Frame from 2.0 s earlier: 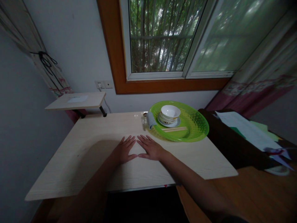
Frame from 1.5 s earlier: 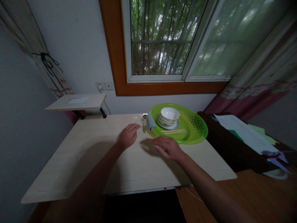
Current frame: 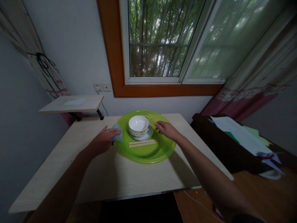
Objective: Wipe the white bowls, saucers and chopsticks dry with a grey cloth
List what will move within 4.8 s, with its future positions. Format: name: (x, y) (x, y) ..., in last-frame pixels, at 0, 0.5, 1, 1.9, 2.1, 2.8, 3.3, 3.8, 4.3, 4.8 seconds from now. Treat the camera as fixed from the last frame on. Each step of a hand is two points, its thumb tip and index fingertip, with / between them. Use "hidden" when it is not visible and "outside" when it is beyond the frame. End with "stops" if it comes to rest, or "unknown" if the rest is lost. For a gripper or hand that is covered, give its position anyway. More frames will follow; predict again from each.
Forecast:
white bowl: (138, 124) (139, 124) (151, 116) (157, 133) (157, 136) (148, 145) stops
white bowl: (138, 132) (138, 132) (139, 127) (137, 125) (136, 121) (134, 115) (135, 115) (135, 114) (133, 113) (138, 116)
white bowl: (138, 135) (138, 135) (138, 135) (138, 135) (138, 135) (137, 129) (136, 129) (133, 131) (130, 134) (130, 135)
left hand: (109, 141)/(122, 133) (131, 120)/(133, 120) (132, 124)/(133, 123) (129, 119)/(129, 117) (128, 118)/(128, 115) (126, 117)/(127, 113) (127, 118)/(128, 112) (127, 117)/(128, 112) (126, 116)/(125, 111) (130, 117)/(131, 112)
right hand: (155, 124)/(156, 129) (146, 126)/(145, 126) (160, 118)/(158, 118) (164, 126)/(160, 123) (161, 129)/(158, 126) (146, 130)/(144, 128) (144, 130)/(142, 130) (142, 128)/(142, 129) (139, 131)/(138, 133) (146, 115)/(144, 114)

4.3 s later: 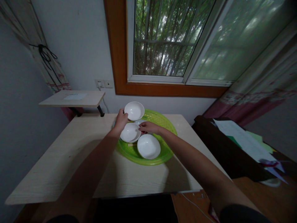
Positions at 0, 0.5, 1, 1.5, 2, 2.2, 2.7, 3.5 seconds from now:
green plastic basket: (147, 138) (147, 138) (147, 138) (147, 138) (147, 138) (147, 138) (147, 138) (133, 138)
white bowl: (134, 111) (139, 115) (152, 122) (148, 126) stops
grey cloth: (114, 126) (114, 126) (114, 126) (114, 126) (116, 129) (113, 116) (94, 130) (94, 130)
left hand: (127, 114)/(126, 109) (131, 116)/(133, 110) (131, 112)/(133, 110) (119, 120)/(119, 116) (115, 126)/(112, 129) (113, 112)/(112, 116) (138, 114)/(136, 109) (107, 132)/(105, 132)
right hand: (139, 130)/(139, 132) (148, 115)/(146, 113) (160, 121)/(158, 121) (156, 124)/(155, 122) (157, 122)/(157, 121) (163, 121)/(162, 121) (166, 120)/(164, 119) (168, 127)/(166, 127)

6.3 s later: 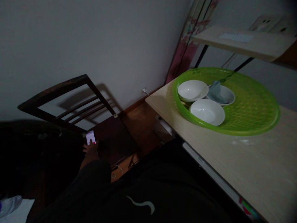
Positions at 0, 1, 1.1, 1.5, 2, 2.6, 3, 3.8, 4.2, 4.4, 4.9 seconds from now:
green plastic basket: (224, 101) (224, 101) (224, 101) (224, 101) (217, 97) stops
left hand: (98, 139)/(91, 140) (106, 122)/(103, 120) (117, 117)/(115, 114) (211, 147)/(215, 147) (280, 148)/(282, 136) (276, 143)/(265, 127) (265, 144)/(264, 132) (273, 154)/(284, 151) (295, 170)/outside (296, 172)/outside (277, 170)/outside

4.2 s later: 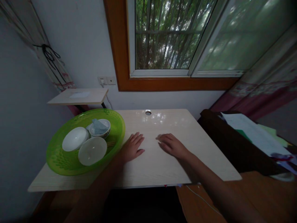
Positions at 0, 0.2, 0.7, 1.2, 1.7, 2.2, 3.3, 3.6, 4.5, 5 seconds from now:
right hand: (162, 144)/(158, 140) (158, 147)/(153, 136) (149, 157)/(145, 140) (147, 157)/(143, 141) unknown

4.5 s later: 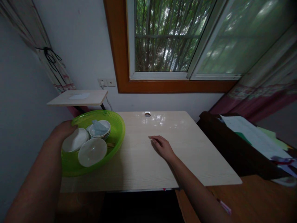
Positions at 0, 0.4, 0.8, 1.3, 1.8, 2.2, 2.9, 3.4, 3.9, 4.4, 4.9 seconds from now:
green plastic basket: hidden hidden (127, 136) (135, 133) stops
grey cloth: (99, 128) (99, 128) (99, 128) (99, 128) (99, 128) (138, 122) (137, 119) (137, 121) (129, 118) (140, 119) (136, 117)
right hand: (154, 140)/(151, 138) (155, 139)/(152, 135) (155, 131)/(157, 122) (163, 128)/(163, 118) (154, 121)/(152, 117) (138, 119)/(134, 117) (138, 114)/(139, 113) (138, 115)/(139, 115) (136, 120)/(137, 117) (143, 109)/(144, 111) (140, 111)/(141, 112)

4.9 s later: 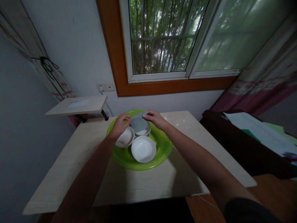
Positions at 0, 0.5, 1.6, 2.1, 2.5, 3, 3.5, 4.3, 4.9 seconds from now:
grey cloth: (139, 123) (136, 124) (154, 105) (167, 115) (164, 109) (163, 121) (164, 120) (156, 118) (165, 126)
left hand: (132, 120)/(131, 119) (132, 119)/(131, 118) (118, 115)/(118, 112) (118, 126)/(117, 122) stops
right hand: (143, 116)/(144, 117) (142, 122)/(141, 110) (158, 109)/(154, 103) (169, 113)/(164, 109) (166, 111)/(163, 106) (162, 121)/(161, 122) (163, 123)/(162, 120) (157, 123)/(153, 117) (166, 132)/(161, 128)

